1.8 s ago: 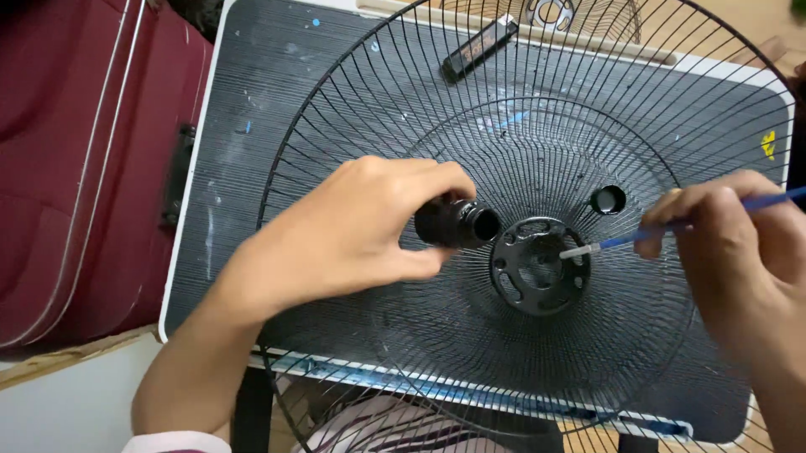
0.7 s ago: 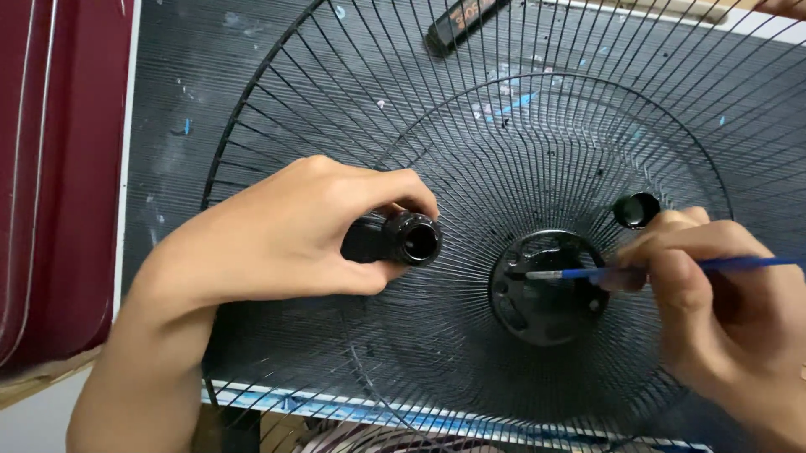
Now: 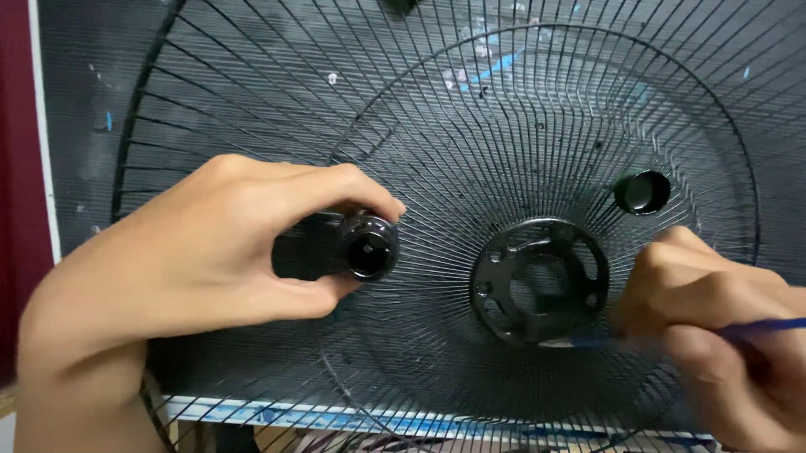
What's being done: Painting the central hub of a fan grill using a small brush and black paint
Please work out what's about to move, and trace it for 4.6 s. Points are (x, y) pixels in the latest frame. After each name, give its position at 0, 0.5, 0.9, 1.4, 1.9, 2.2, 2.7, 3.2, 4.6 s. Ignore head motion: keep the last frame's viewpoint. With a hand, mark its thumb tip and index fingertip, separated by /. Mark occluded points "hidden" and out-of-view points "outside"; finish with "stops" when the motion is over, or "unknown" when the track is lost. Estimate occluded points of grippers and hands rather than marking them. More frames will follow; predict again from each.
blue-handled paintbrush: (661, 336) (655, 328) (657, 318) (649, 324) (649, 318) (646, 317) (653, 315) (658, 315) (647, 326)
right hand: (675, 328)/(632, 338) (672, 325)/(622, 325) (689, 313)/(629, 320) (687, 316)/(630, 335) (681, 306)/(628, 326) (686, 307)/(633, 309) (698, 300)/(646, 315) (706, 295)/(642, 335) (679, 314)/(642, 338)

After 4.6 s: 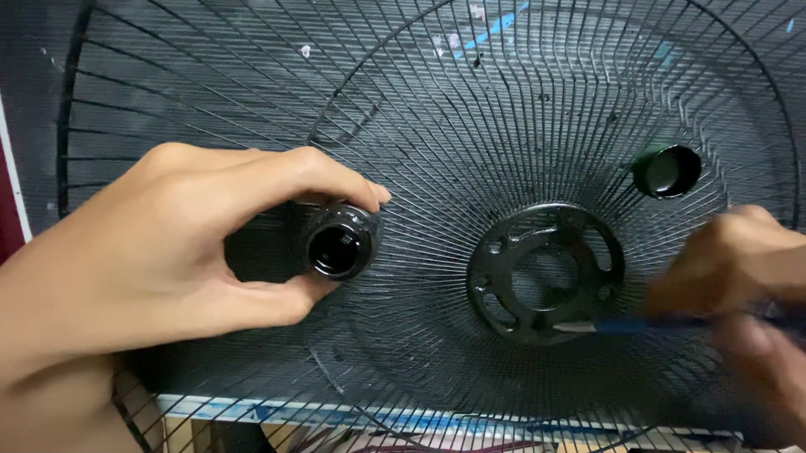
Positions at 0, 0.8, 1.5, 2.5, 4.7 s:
small black paint bottle: (302, 242) (305, 240) (300, 243) (302, 240) (311, 323)
blue-handled paintbrush: (667, 325) (668, 333) (670, 335) (667, 337) (677, 409)
left hand: (318, 283)/(372, 204) (320, 285)/(372, 205) (319, 284)/(372, 207) (321, 281)/(370, 206) (336, 374)/(387, 305)
right hand: (708, 315)/(661, 336) (723, 318)/(676, 336) (735, 318)/(662, 334) (733, 308)/(692, 336) outside/(729, 438)

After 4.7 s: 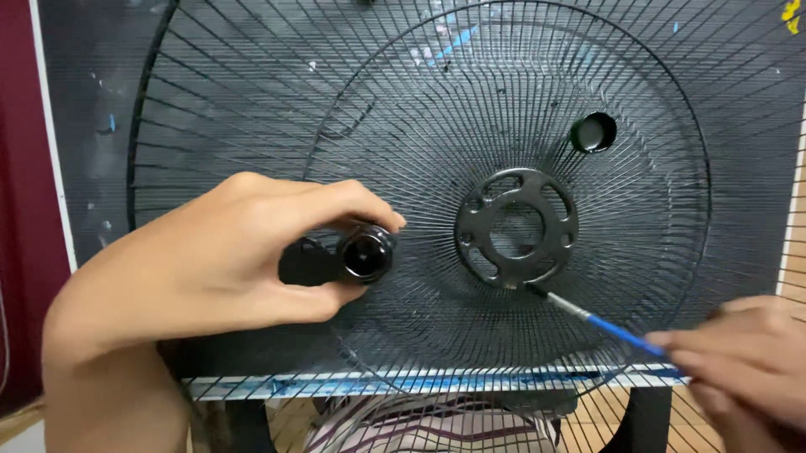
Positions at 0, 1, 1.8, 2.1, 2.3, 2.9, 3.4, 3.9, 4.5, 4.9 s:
blue-handled paintbrush: (640, 342) (616, 350) (610, 369) (610, 362) (611, 362) (617, 367) (603, 350) (605, 358) (624, 353) (633, 356)
right hand: (708, 383)/(682, 357) (664, 381)/(643, 357) (647, 390)/(612, 358) (649, 396)/(609, 357) (648, 391)/(606, 366) (658, 390)/(630, 372) (663, 389)/(644, 365) (647, 383)/(608, 351) (661, 374)/(623, 351) (670, 380)/(635, 360)

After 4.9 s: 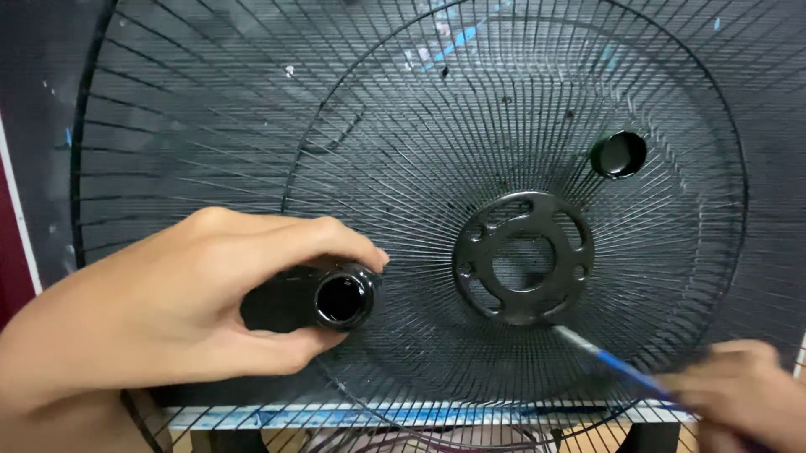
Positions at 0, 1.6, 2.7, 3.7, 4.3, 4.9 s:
blue-handled paintbrush: (642, 379) hidden (616, 402) (623, 404) (612, 399) (613, 408)

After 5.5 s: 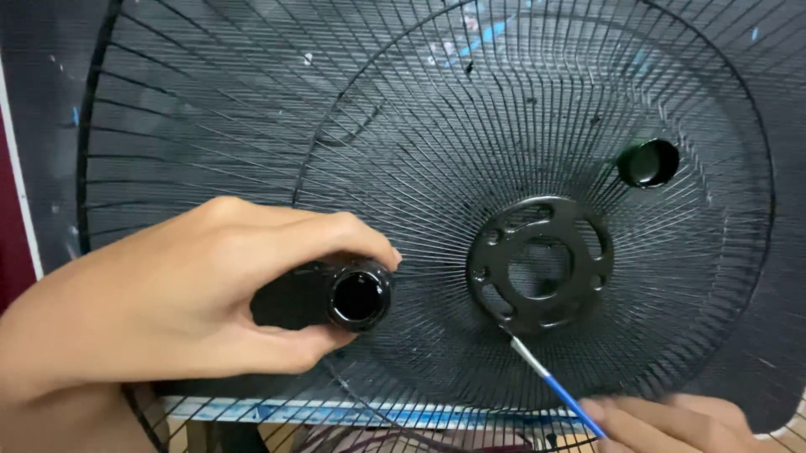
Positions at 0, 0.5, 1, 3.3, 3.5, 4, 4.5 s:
blue-handled paintbrush: (582, 414) (578, 408) (591, 404) (590, 387) (610, 399) stops
left hand: (343, 339)/(391, 273) (342, 338)/(389, 275) (343, 337)/(378, 289) stops
right hand: (627, 440)/(592, 402) (616, 440)/(589, 408) (624, 447)/(618, 439) (630, 414)/(619, 399) (647, 399)/(662, 411) (638, 421)/(626, 410) (643, 412)/(635, 405)

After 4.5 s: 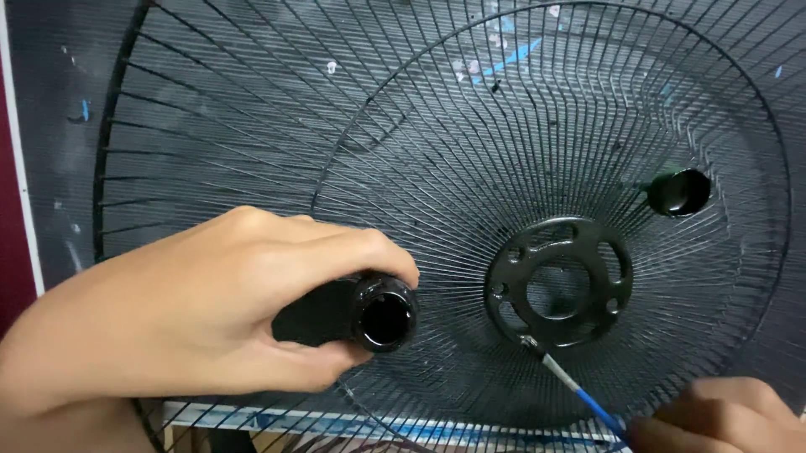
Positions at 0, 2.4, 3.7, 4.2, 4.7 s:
blue-handled paintbrush: (609, 420) (630, 406) (611, 424) (597, 421) (581, 430)
right hand: (647, 437)/(639, 429) (648, 426)/(643, 423) (704, 431)/(723, 439) outside/(622, 423) (647, 451)/(640, 418)

